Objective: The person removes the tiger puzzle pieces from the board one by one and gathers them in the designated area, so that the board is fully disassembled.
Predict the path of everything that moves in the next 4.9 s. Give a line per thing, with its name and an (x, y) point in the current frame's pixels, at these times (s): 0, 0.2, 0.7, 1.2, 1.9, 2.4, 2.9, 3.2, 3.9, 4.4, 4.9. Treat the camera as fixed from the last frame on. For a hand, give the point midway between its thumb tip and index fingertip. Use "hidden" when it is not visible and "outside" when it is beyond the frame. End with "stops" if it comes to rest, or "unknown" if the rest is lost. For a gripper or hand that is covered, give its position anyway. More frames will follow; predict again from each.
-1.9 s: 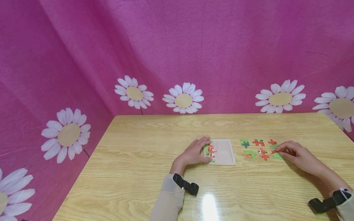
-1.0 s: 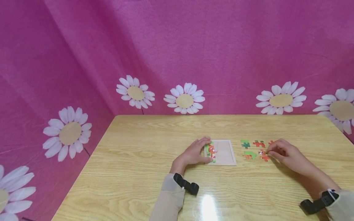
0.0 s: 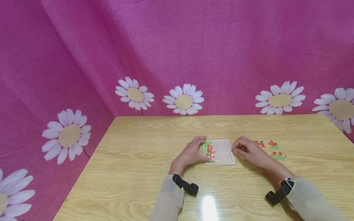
right hand: (232, 148) (225, 147) (218, 146) (215, 144) (212, 143) (212, 143) (212, 142) (213, 142) stops

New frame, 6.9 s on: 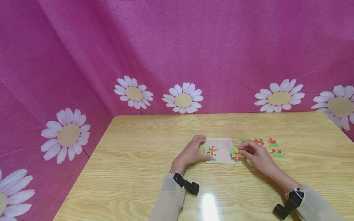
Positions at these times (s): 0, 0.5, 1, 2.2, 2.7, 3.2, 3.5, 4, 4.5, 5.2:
green and orange corner puzzle piece: (236, 153) (244, 159) (250, 163) (251, 165) (253, 165) (252, 166) (252, 166) (252, 166) hidden hidden
right hand: (237, 148) (246, 153) (251, 157) (252, 160) (253, 161) (253, 160) (251, 158) (242, 154) (229, 150) (216, 147)

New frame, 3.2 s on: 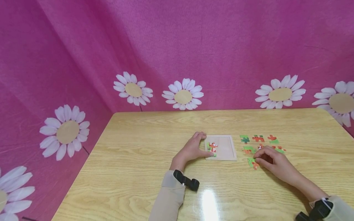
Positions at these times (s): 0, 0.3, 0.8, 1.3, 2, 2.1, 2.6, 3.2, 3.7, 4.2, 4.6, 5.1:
right hand: (253, 157) (252, 155) (242, 151) (229, 147) (216, 144) (215, 144) (214, 144) (214, 144) (215, 143) (215, 142) (215, 142) (219, 143)

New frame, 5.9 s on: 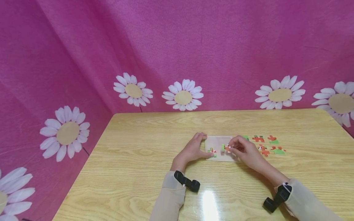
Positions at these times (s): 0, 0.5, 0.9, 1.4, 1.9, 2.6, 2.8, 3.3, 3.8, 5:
orange, white and green edge puzzle piece: (227, 148) (236, 152) (243, 154) (253, 157) (262, 159) (270, 163) stops
right hand: (229, 146) (239, 149) (245, 152) (254, 154) (263, 156) (271, 159) (270, 159) (269, 158) (269, 158) (253, 153)

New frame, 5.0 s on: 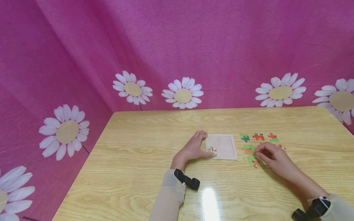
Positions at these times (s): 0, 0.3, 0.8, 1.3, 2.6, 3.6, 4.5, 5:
mostly green corner puzzle piece: (212, 150) (212, 150) (212, 150) (212, 150) (215, 151) (216, 150) (229, 151) (243, 153)
right hand: (253, 151) (245, 150) (226, 147) (216, 147) (216, 148) (216, 146) (228, 145) (241, 148)

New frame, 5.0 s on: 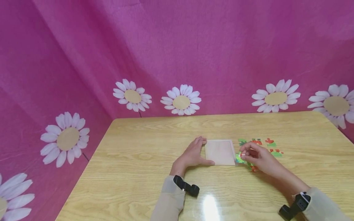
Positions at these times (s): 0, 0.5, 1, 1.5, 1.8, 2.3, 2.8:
mostly green corner puzzle piece: (241, 157) (251, 160) (264, 162) (276, 164) (282, 165) stops
right hand: (239, 152) (249, 154) (262, 155) (274, 158) (279, 159) stops

